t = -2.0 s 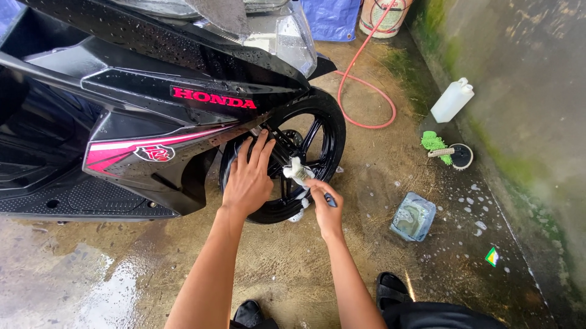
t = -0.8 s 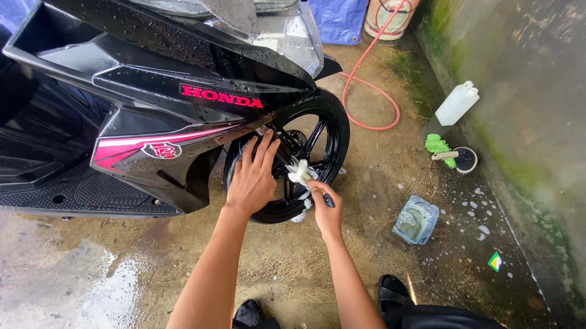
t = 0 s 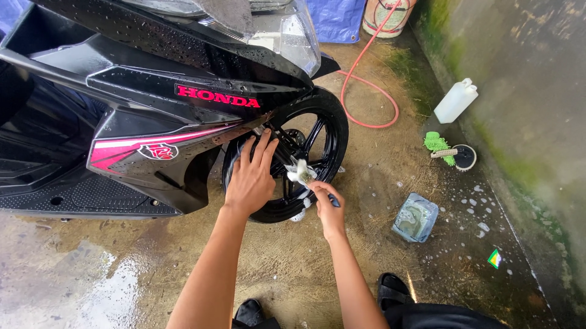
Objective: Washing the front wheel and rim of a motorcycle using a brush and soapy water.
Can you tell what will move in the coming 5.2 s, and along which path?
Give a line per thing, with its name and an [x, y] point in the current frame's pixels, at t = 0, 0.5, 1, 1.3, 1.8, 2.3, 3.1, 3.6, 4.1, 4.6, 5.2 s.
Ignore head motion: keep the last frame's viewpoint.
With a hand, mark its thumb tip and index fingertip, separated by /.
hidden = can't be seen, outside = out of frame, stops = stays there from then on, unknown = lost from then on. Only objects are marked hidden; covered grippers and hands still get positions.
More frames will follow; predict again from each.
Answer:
right hand: [316, 190]/[311, 184] [321, 191]/[318, 186] [319, 194]/[315, 189] [321, 192]/[316, 186] [320, 194]/[316, 188] [320, 193]/[315, 186] [316, 194]/[310, 186] [313, 193]/[310, 183] [323, 186]/[319, 179] [326, 188]/[322, 178] [326, 192]/[324, 183]

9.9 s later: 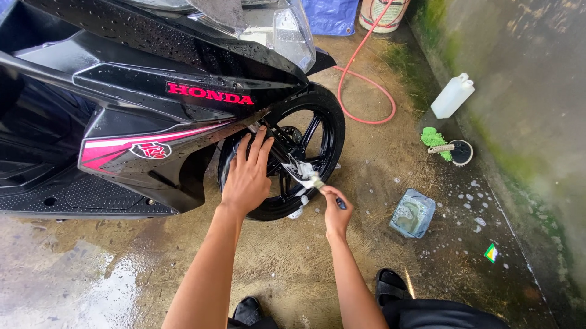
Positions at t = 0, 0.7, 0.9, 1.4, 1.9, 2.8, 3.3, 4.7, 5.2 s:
small paintbrush with dark-tipped handle: [327, 191] [322, 199] [321, 201] [319, 198] [310, 194] [309, 184] stops
left hand: [261, 178]/[269, 139] [262, 177]/[271, 139] [262, 177]/[271, 139] [263, 178]/[271, 139] [261, 178]/[270, 140] [261, 178]/[270, 139] [254, 165]/[269, 136] [250, 167]/[261, 136] [249, 167]/[260, 137]
right hand: [325, 194]/[322, 187] [329, 203]/[329, 197] [328, 205]/[329, 199] [321, 199]/[319, 194] [310, 197]/[307, 189] [303, 191]/[299, 181] [305, 189]/[299, 177] [312, 184]/[308, 176] [312, 186]/[309, 180]

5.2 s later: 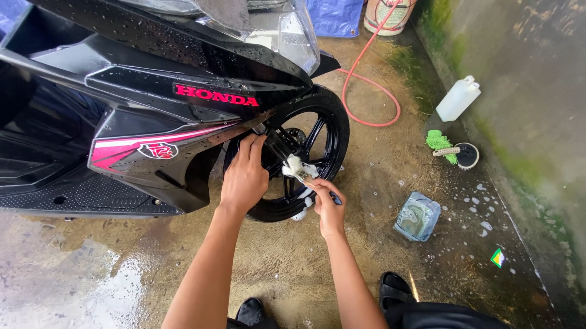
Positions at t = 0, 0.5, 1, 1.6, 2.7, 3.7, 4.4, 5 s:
small paintbrush with dark-tipped handle: [314, 184] [313, 185] [316, 186] [311, 184] [315, 184] [320, 183] stops

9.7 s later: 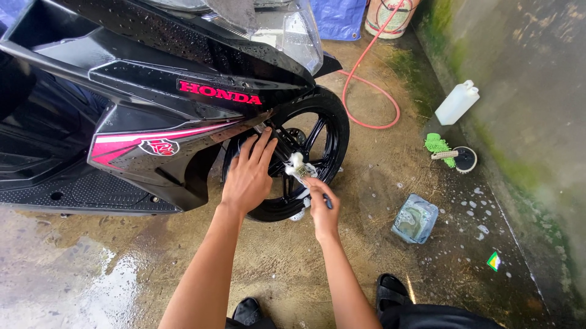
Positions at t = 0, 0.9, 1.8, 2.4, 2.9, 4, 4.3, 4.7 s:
small paintbrush with dark-tipped handle: [311, 184] [322, 188] [318, 185] [319, 185] [315, 185] [320, 186] [323, 190] [329, 192]
right hand: [312, 188]/[308, 178] [323, 190]/[318, 181] [318, 189]/[313, 179] [319, 187]/[315, 177] [316, 187]/[310, 178] [321, 188]/[317, 178] [322, 193]/[319, 185] [329, 195]/[325, 188]

